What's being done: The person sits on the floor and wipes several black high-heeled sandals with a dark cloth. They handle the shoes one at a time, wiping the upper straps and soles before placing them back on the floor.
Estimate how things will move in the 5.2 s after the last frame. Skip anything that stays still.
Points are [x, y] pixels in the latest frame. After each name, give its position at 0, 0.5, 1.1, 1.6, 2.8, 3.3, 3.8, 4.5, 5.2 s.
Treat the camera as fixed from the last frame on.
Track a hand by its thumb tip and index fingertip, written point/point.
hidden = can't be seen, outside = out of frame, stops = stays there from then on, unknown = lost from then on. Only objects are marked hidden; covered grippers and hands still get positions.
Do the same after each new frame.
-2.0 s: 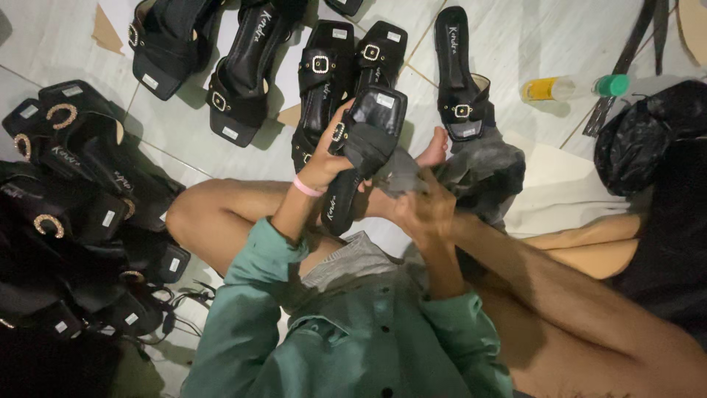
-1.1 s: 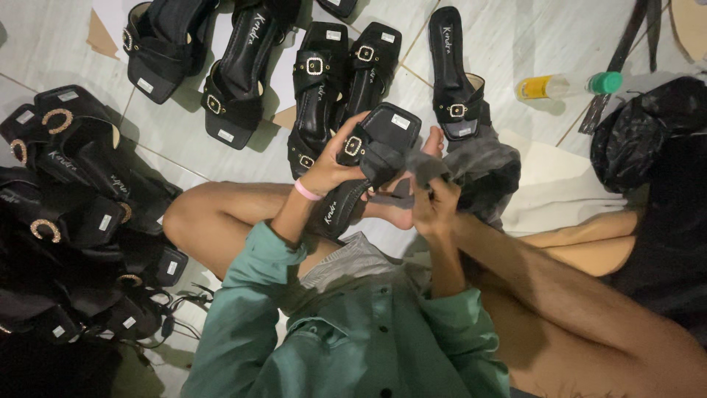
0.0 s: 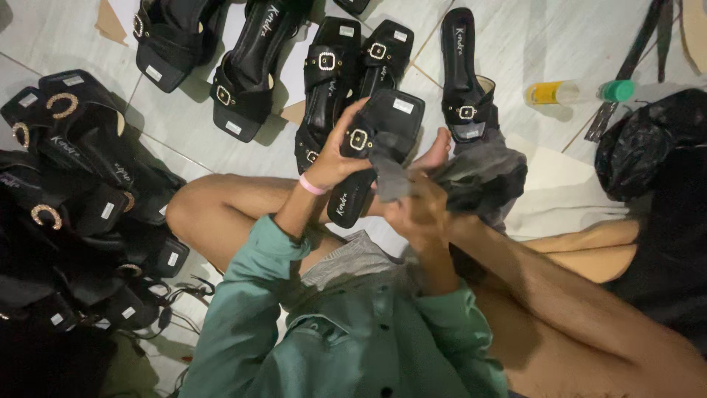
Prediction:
black buckled sandal: [373, 155] [374, 136] [366, 134] [369, 131] [356, 125] [358, 129] [357, 134] [369, 129] [371, 130]
dark gray cloth: [464, 180] [467, 176] [464, 175] [457, 178] [455, 179] [452, 183] [447, 188] [455, 181] [455, 181]
left hand: [373, 162]/[367, 93] [375, 166]/[360, 90] [369, 165]/[357, 90] [378, 166]/[355, 90] [372, 147]/[333, 107] [375, 152]/[335, 116] [377, 158]/[336, 104] [382, 176]/[347, 99] [388, 174]/[356, 97]
right hand: [399, 185]/[400, 177] [397, 177]/[399, 171] [397, 177]/[397, 169] [373, 172]/[378, 163] [358, 158]/[363, 151] [350, 174]/[358, 169] [350, 206]/[354, 200] [363, 179]/[370, 172] [370, 183]/[373, 176]

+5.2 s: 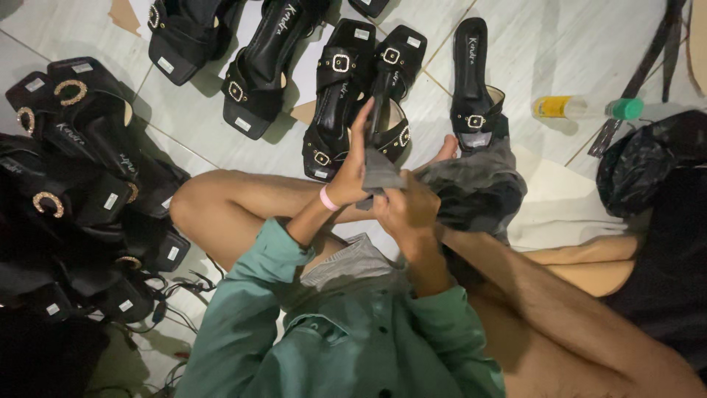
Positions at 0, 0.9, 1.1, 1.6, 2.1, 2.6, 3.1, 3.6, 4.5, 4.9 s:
black buckled sandal: [383, 135] [386, 137] [390, 134] [393, 137] [382, 141] [380, 153] [383, 149] [384, 152] [386, 144] [435, 20]
dark gray cloth: [464, 190] [476, 186] [470, 188] [472, 184] [471, 181] [481, 173] [489, 181] [495, 181] [500, 196] [584, 266]
left hand: [398, 179]/[371, 102] [391, 174]/[376, 100] [394, 176]/[375, 106] [389, 175]/[386, 112] [382, 169]/[373, 103] [375, 182]/[389, 155] [376, 179]/[396, 120] [377, 181]/[397, 124] [389, 157]/[387, 114] [455, 45]/[435, 8]
right hand: [379, 188]/[383, 181] [401, 171]/[405, 167] [393, 176]/[400, 175] [398, 174]/[406, 167] [405, 173]/[410, 167] [430, 171]/[429, 166] [417, 180]/[418, 174] [426, 183]/[434, 182] [462, 229]/[468, 207] [554, 220]/[564, 206]

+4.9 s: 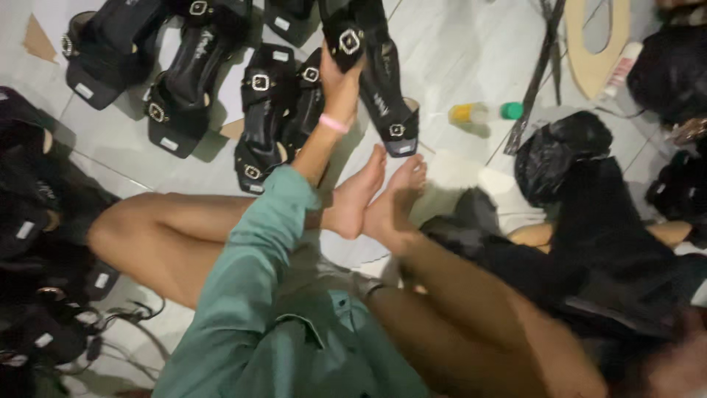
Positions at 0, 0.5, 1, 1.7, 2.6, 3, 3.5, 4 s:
black buckled sandal: [345, 39] [401, 64] [411, 73] stops
dark gray cloth: [497, 245] [496, 201] [477, 174] [460, 168] [463, 190] [468, 186] [470, 177] [476, 189]
clear bottle with green cap: [485, 112] [485, 112] [485, 112] [485, 112] [542, 163] [530, 144] [507, 108] [510, 101]
black buckled sandal: hidden hidden hidden outside [365, 178] [314, 162] [371, 141] [381, 151]
black buckled sandal: [289, 13] [289, 13] [289, 13] outside [339, 226] [363, 183] [339, 214] [318, 241]
left hand: [367, 60]/[345, 28] [402, 90]/[382, 35] [358, 57]/[342, 15] outside [368, 213]/[357, 150] [353, 195]/[308, 130] [348, 132]/[384, 122] [364, 172]/[392, 157]
right hand: [468, 208]/[475, 194] [556, 190]/[562, 180] [512, 131]/[543, 116] [490, 105]/[510, 102] [545, 165]/[535, 150] [554, 154]/[545, 145] [512, 102]/[543, 101] [518, 153]/[527, 150]

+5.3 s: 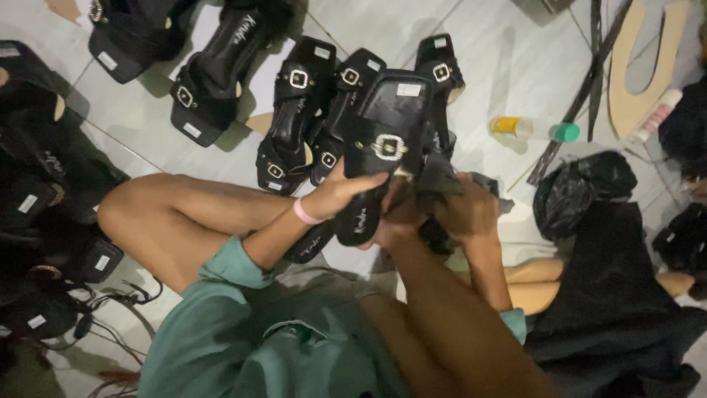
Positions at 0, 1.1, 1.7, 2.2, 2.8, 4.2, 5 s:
dark gray cloth: [442, 190] [417, 189] [428, 187] [430, 187] [429, 192] [442, 192] [430, 187]
black buckled sandal: [380, 155] [383, 151] [383, 153] [386, 154] [392, 150] [389, 153] [399, 155]
left hand: [385, 181]/[392, 149] [384, 193]/[378, 117] [385, 190]/[373, 120] [383, 193]/[378, 122] [376, 194]/[374, 122] [382, 196]/[371, 127] [384, 201]/[389, 134]
right hand: [456, 192]/[450, 182] [383, 212]/[403, 185] [411, 200]/[431, 182] [409, 199]/[426, 190] [390, 201]/[423, 180] [399, 207]/[408, 190] [417, 203]/[416, 193]

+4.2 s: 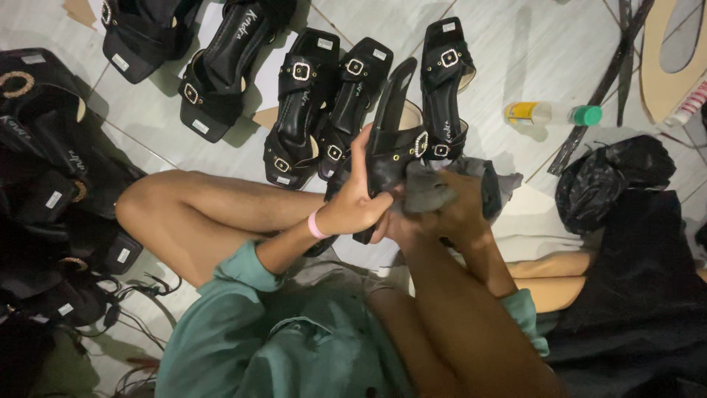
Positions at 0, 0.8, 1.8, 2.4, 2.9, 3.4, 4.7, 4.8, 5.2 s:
dark gray cloth: [447, 188] [434, 183] [478, 195] [459, 201] [449, 194] [449, 183] [448, 195] [456, 193] [455, 192]
black buckled sandal: [391, 149] [401, 151] [390, 173] [397, 182] [386, 178] [396, 173] [390, 182] [384, 180] [384, 179]
left hand: [385, 193]/[372, 124] [389, 199]/[389, 130] [368, 183]/[388, 185] [381, 181]/[397, 185] [369, 166]/[390, 173] [380, 165]/[398, 174] [368, 178]/[387, 172] [364, 170]/[387, 173] [359, 168]/[390, 170]
right hand: [403, 204]/[412, 187] [421, 200]/[418, 189] [491, 184]/[492, 179] [433, 219]/[437, 203] [419, 228]/[422, 206] [427, 201]/[427, 194] [436, 220]/[448, 206] [429, 219]/[443, 201] [428, 213]/[447, 191]

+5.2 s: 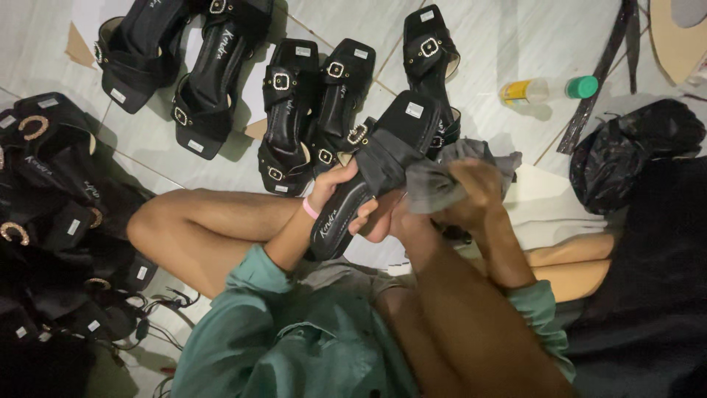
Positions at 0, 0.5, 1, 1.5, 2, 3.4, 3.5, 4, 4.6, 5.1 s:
dark gray cloth: [451, 177] [461, 177] [454, 178] [443, 183] [440, 184] [470, 180] [468, 181] [477, 156] [492, 149] [494, 164]
clear bottle with green cap: [547, 90] [547, 90] [547, 90] [547, 90] [547, 90] [547, 90] [547, 90] [547, 90] [542, 87] [595, 136]
black buckled sandal: [377, 171] [379, 168] [364, 145] [351, 133] [353, 133] [408, 173] [400, 175] [395, 163] stops
black buckled sandal: [303, 233] [303, 233] [303, 233] [303, 233] [303, 233] [303, 233] [303, 233] [315, 173] [510, 151] [585, 140]
left hand: [350, 163]/[382, 162] [357, 159]/[389, 157] [344, 146]/[381, 135] [318, 125]/[367, 118] [332, 141]/[372, 126] [339, 175]/[332, 145] [318, 180]/[306, 154] [310, 180]/[299, 158] [430, 151]/[430, 124] [420, 169]/[434, 130]
right hand: [426, 201]/[441, 177] [447, 186]/[446, 177] [455, 176]/[450, 170] [441, 175]/[437, 164] [429, 182]/[426, 165] [421, 178]/[422, 158] [417, 174]/[422, 156] [533, 123]/[553, 114] [526, 87]/[550, 91] [589, 146]/[581, 128]

